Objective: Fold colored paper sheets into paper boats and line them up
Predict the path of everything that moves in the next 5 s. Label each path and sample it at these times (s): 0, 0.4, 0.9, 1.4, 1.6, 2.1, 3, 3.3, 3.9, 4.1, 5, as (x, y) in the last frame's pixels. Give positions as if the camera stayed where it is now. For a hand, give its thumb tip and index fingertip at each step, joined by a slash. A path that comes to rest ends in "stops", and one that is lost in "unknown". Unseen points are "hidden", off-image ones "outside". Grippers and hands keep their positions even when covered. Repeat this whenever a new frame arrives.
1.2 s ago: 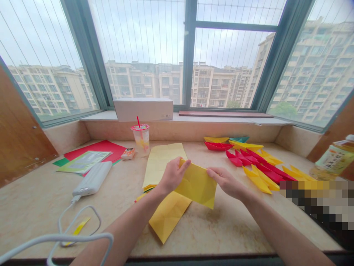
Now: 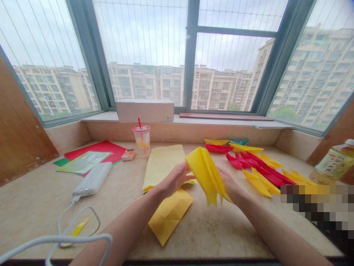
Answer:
yellow paper sheet: (207, 174) (191, 180) (197, 178) (199, 179) (200, 180) (198, 183) (197, 192) (193, 195) (190, 161) (198, 161) (204, 161)
left hand: (188, 165)/(202, 165) (192, 168)/(198, 168) (184, 164)/(187, 168) (190, 169)/(196, 161) (195, 176)/(198, 163) (194, 176)/(198, 163) (199, 176)/(195, 167) (200, 172)/(194, 177) (178, 153)/(176, 158) (186, 158)/(182, 163) (205, 176)/(203, 168)
right hand: (211, 164)/(201, 170) (204, 171)/(200, 170) (218, 160)/(208, 162) (209, 171)/(206, 163) (209, 171)/(203, 161) (211, 174)/(199, 165) (203, 185)/(197, 177) (201, 188)/(194, 179) (206, 172)/(214, 153) (199, 179)/(208, 155) (210, 166)/(217, 152)

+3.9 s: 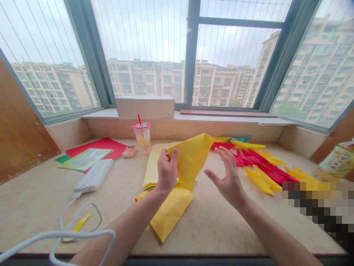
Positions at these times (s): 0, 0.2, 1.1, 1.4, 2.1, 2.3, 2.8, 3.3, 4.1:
yellow paper sheet: (191, 158) (198, 158) (205, 158) (202, 163) (204, 166) (205, 164) (201, 164) (199, 159) (196, 155)
left hand: (178, 150)/(176, 155) (186, 155)/(183, 160) (206, 173)/(204, 165) (208, 179)/(206, 173) (209, 179)/(207, 174) (208, 175)/(206, 173) (207, 172)/(207, 170) (201, 166)/(203, 166) (199, 165)/(203, 161)
right hand: (207, 170)/(215, 150) (199, 177)/(209, 153) (211, 164)/(219, 150) (209, 167)/(214, 158) (209, 167)/(217, 151) (209, 167)/(216, 152) (213, 171)/(205, 161) (205, 178)/(196, 168) (208, 171)/(207, 160)

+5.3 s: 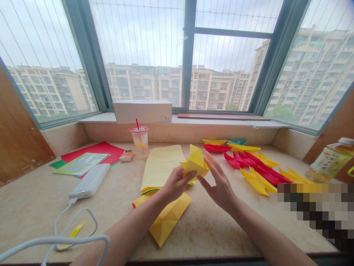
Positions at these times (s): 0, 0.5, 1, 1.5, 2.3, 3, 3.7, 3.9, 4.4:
yellow paper sheet: (195, 163) (192, 161) (193, 159) (191, 160) (188, 154) (189, 160) (184, 159) (184, 157) (187, 155)
left hand: (198, 172)/(203, 168) (196, 171)/(199, 169) (193, 170)/(199, 163) (192, 169)/(196, 164) (182, 159)/(181, 152) (187, 163)/(185, 163) (185, 160)/(185, 152) (182, 159)/(185, 152) (189, 168)/(193, 155)
right hand: (203, 176)/(205, 158) (201, 179)/(203, 160) (202, 176)/(206, 158) (201, 178)/(205, 157) (208, 164)/(212, 150) (207, 173)/(204, 173) (208, 173)/(200, 171) (204, 175)/(199, 170) (207, 169)/(204, 167)

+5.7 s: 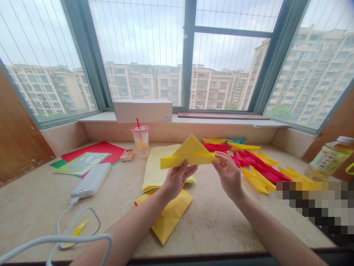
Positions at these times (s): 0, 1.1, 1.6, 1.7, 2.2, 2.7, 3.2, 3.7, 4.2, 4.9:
yellow paper sheet: (190, 154) (195, 150) (198, 150) (199, 151) (200, 151) (196, 151) (201, 150) (199, 149) (201, 148) (194, 151)
left hand: (189, 161)/(191, 156) (175, 152)/(168, 144) (178, 153)/(176, 148) (179, 154)/(179, 152) (180, 154)/(181, 151) (178, 153)/(173, 157) (186, 165)/(186, 153) (182, 162)/(187, 151) (182, 165)/(188, 153) (200, 169)/(201, 161)
right hand: (214, 162)/(215, 157) (216, 160)/(214, 168) (216, 160)/(215, 167) (217, 159)/(216, 166) (220, 158)/(216, 158) (217, 159)/(218, 156) (224, 156)/(224, 151) (219, 159)/(219, 152) (221, 162)/(219, 154) (206, 177)/(195, 167)

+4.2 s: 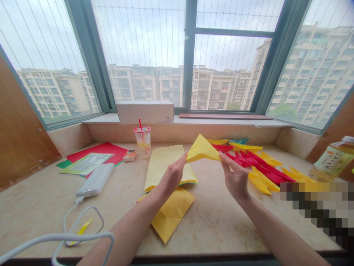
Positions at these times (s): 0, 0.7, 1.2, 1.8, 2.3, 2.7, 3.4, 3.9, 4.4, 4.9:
yellow paper sheet: (202, 149) (195, 151) (198, 156) (200, 161) (206, 169) (207, 173) (203, 165) (203, 160) (201, 157) (198, 155)
left hand: (184, 165)/(189, 153) (202, 168)/(202, 161) (195, 164)/(195, 164) (197, 165)/(195, 166) (200, 169)/(199, 171) (201, 172)/(201, 175) (196, 165)/(196, 171) (195, 162)/(195, 169) (193, 162)/(196, 177) (193, 161)/(196, 176)
right hand: (222, 162)/(220, 155) (207, 177)/(196, 167) (214, 163)/(210, 157) (210, 166)/(205, 170) (217, 162)/(206, 169) (220, 159)/(209, 167) (217, 161)/(208, 172) (210, 166)/(208, 182) (212, 165)/(207, 179) (207, 170)/(210, 153)

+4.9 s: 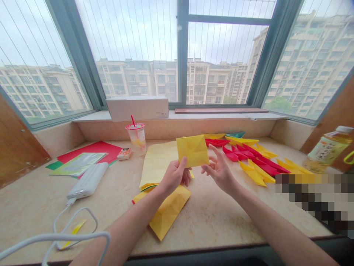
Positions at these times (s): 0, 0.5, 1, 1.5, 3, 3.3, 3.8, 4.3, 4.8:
yellow paper sheet: (192, 151) (194, 153) (194, 155) (197, 163) (196, 174) (191, 166) (194, 167) (197, 174) (194, 164)
left hand: (188, 157)/(192, 172) (183, 156)/(189, 150) (186, 160)/(183, 146) (188, 160)/(188, 163) (191, 160)/(191, 166) (184, 155)/(184, 156) (188, 158)/(191, 151) (200, 176)/(206, 179) (194, 163)/(201, 171)
right hand: (203, 165)/(205, 148) (202, 169)/(200, 154) (206, 166)/(200, 155) (211, 162)/(203, 164) (206, 162)/(197, 164) (200, 169)/(193, 167) (199, 172)/(194, 170) (201, 172)/(198, 163) (204, 166)/(201, 165)

